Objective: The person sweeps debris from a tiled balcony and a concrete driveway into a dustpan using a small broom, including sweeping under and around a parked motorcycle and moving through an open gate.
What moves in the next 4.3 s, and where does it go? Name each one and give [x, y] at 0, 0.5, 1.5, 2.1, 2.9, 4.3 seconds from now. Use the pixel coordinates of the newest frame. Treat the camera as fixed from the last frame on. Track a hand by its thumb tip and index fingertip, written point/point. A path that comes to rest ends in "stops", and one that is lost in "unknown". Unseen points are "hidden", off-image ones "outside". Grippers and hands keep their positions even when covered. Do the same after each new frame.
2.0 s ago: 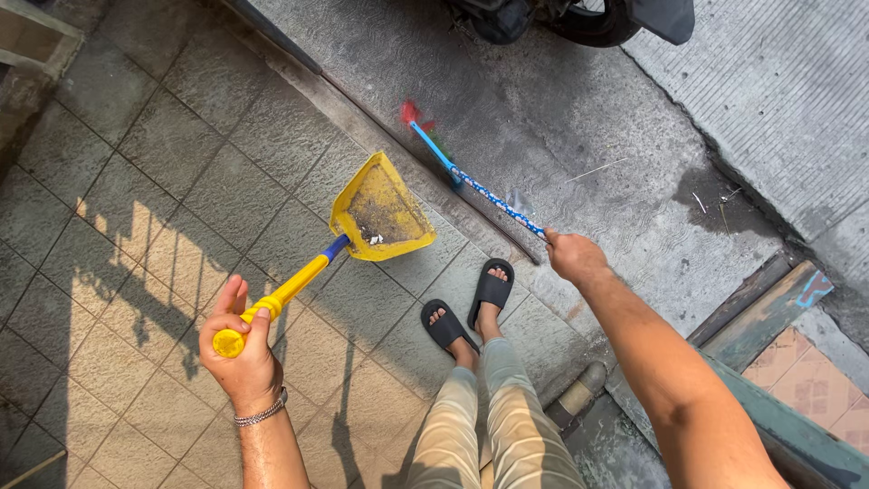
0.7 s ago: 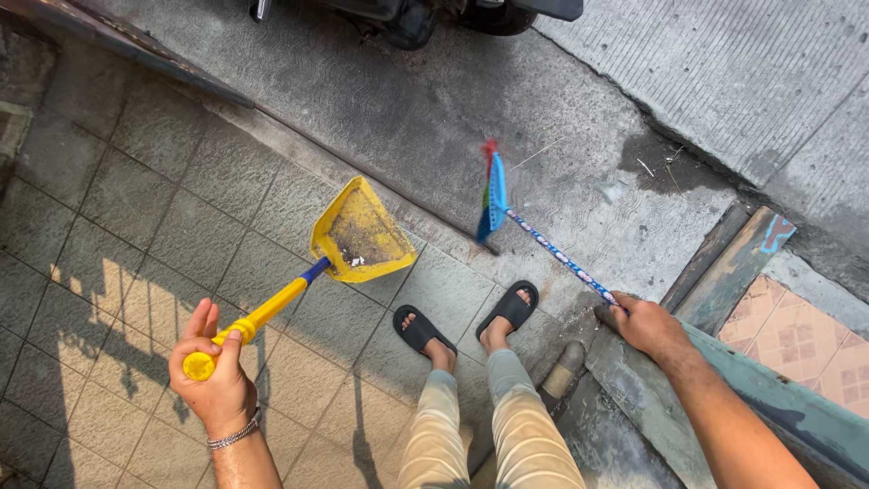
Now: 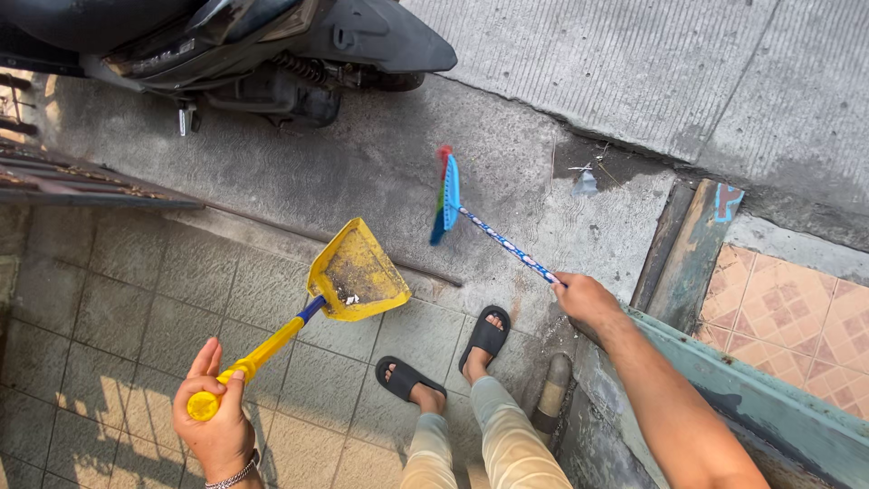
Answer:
yellow long-handled dustpan: [342, 285] [440, 239] [473, 149] [462, 160] [454, 159] [446, 182]
blue broom with multicolored bristles: [472, 220] [564, 226] [612, 167] [595, 182] [559, 228] [563, 197]
clear plastic scrap: [585, 183] [585, 183] [535, 187] [534, 180] [534, 180] [453, 191]
left hand: [239, 373]/[222, 386] [365, 276]/[355, 282] [433, 174]/[427, 174] [440, 168]/[438, 165] [440, 163]/[438, 160] [417, 185]/[412, 183]
right hand: [556, 287]/[555, 279] [612, 320]/[613, 312] [661, 237]/[654, 228] [651, 256]/[646, 249] [586, 306]/[590, 297] [621, 298]/[626, 279]

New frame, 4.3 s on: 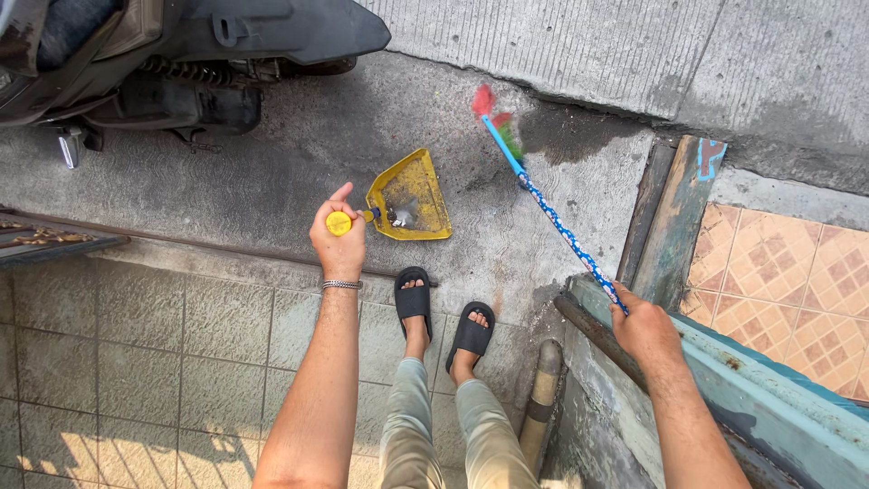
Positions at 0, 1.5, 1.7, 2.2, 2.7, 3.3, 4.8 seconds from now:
yellow long-handled dustpan: [394, 205] [349, 243] [344, 241] [310, 247] [299, 252] [275, 264] [218, 280]
blue broom with multicolored bristles: [535, 194] [486, 204] [420, 232] [451, 203] [403, 223] [348, 234] [294, 260]
clear plastic scrap: [403, 217] [356, 257] [348, 258] [316, 261] [303, 265] [278, 277] [220, 296]
left hand: [358, 213]/[351, 214] [320, 245]/[314, 248] [314, 239]/[308, 239] [288, 252]/[280, 253] [272, 264]/[263, 266] [250, 259]/[242, 261] [186, 277]/[176, 279]
right hand: [612, 308]/[615, 284] [544, 304]/[548, 281] [499, 306]/[496, 288] [523, 296]/[524, 273] [511, 330]/[509, 300] [456, 305]/[452, 282] [416, 319]/[408, 295]

